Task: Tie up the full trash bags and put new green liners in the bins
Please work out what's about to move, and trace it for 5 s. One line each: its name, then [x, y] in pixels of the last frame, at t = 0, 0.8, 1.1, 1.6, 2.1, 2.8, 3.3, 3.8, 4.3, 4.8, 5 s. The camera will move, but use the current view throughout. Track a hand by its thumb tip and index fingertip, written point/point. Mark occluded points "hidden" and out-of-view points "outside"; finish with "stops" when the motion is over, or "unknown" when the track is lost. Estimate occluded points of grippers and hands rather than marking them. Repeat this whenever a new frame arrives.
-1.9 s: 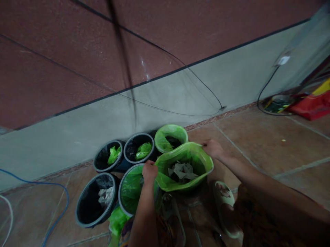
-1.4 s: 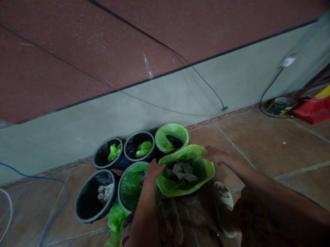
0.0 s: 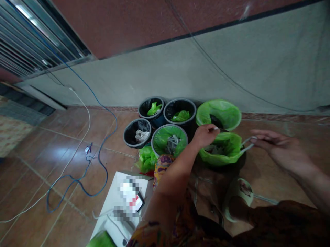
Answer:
filled green drawstring trash bag: [221, 150] [223, 151] [229, 153] [223, 149] [225, 151] [221, 151] [224, 153] [224, 149] [219, 150] [222, 152] [225, 152]
left hand: [219, 130]/[220, 134] [224, 131]/[230, 129] [229, 141]/[234, 143] [216, 123]/[214, 132] [227, 138]/[225, 144] [224, 137]/[223, 142] [225, 143]/[229, 146] [225, 135]/[224, 138] [218, 134]/[214, 139] [225, 144]/[226, 141] [227, 141]/[229, 143]

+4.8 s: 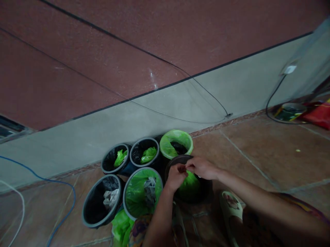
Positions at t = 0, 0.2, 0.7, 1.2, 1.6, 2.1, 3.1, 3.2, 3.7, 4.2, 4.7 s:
left hand: [188, 174]/[188, 171] [188, 171]/[190, 172] [187, 169]/[186, 169] [185, 171]/[187, 170] [183, 168]/[185, 163] [187, 171]/[187, 171] [185, 182]/[187, 179] [186, 182]/[187, 179] [187, 176]/[183, 167] [189, 183]/[186, 181] [178, 177]/[180, 176]
right hand: [188, 169]/[186, 173] [183, 159]/[180, 163] [190, 168]/[189, 171] [192, 167]/[187, 169] [187, 167]/[185, 172] [192, 168]/[190, 171] [194, 171]/[186, 167] [196, 176]/[186, 165] [192, 176]/[192, 174] [192, 179]/[188, 173] [192, 172]/[190, 172]

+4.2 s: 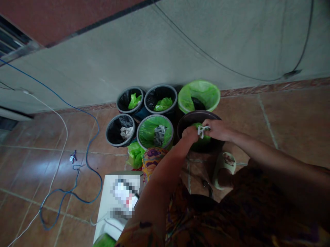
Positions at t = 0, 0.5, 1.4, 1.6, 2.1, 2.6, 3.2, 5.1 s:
filled green drawstring trash bag: [202, 136] [199, 136] [197, 138] [197, 138] [193, 136] [192, 137] [194, 136] [202, 135]
left hand: [199, 135]/[196, 134] [191, 128]/[193, 128] [198, 130]/[198, 128] [197, 125]/[197, 123] [192, 122]/[195, 119] [196, 123]/[201, 119] [197, 127]/[200, 120] [199, 130]/[200, 132]
right hand: [204, 132]/[202, 127] [209, 126]/[206, 126] [205, 131]/[198, 130] [203, 127]/[197, 124] [207, 118]/[200, 118] [198, 123]/[199, 121] [205, 122]/[200, 118] [217, 101]/[213, 102]

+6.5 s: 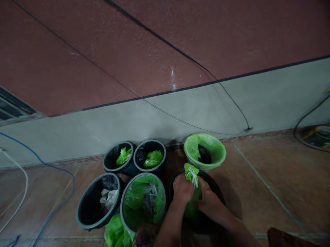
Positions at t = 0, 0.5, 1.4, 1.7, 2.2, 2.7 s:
filled green drawstring trash bag: [193, 193] [191, 172] [181, 162] [179, 160] stops
empty green bin liner: [118, 232] [118, 232] [118, 232] [118, 232] outside outside
left hand: [190, 179]/[194, 181] [181, 129]/[181, 133] [170, 160]/[171, 158] [143, 213]/[145, 209] [125, 235]/[123, 227] [101, 238]/[108, 235]
right hand: [196, 198]/[192, 178] [186, 141]/[182, 139] unknown

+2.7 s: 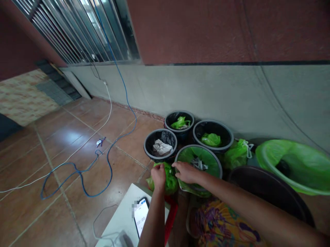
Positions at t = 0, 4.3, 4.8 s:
empty green bin liner: [167, 179] [279, 201] [282, 212]
left hand: [162, 165]/[165, 167] [226, 167]/[224, 165] [236, 168]/[235, 169]
right hand: [177, 174]/[171, 168] outside [274, 183]/[273, 171]

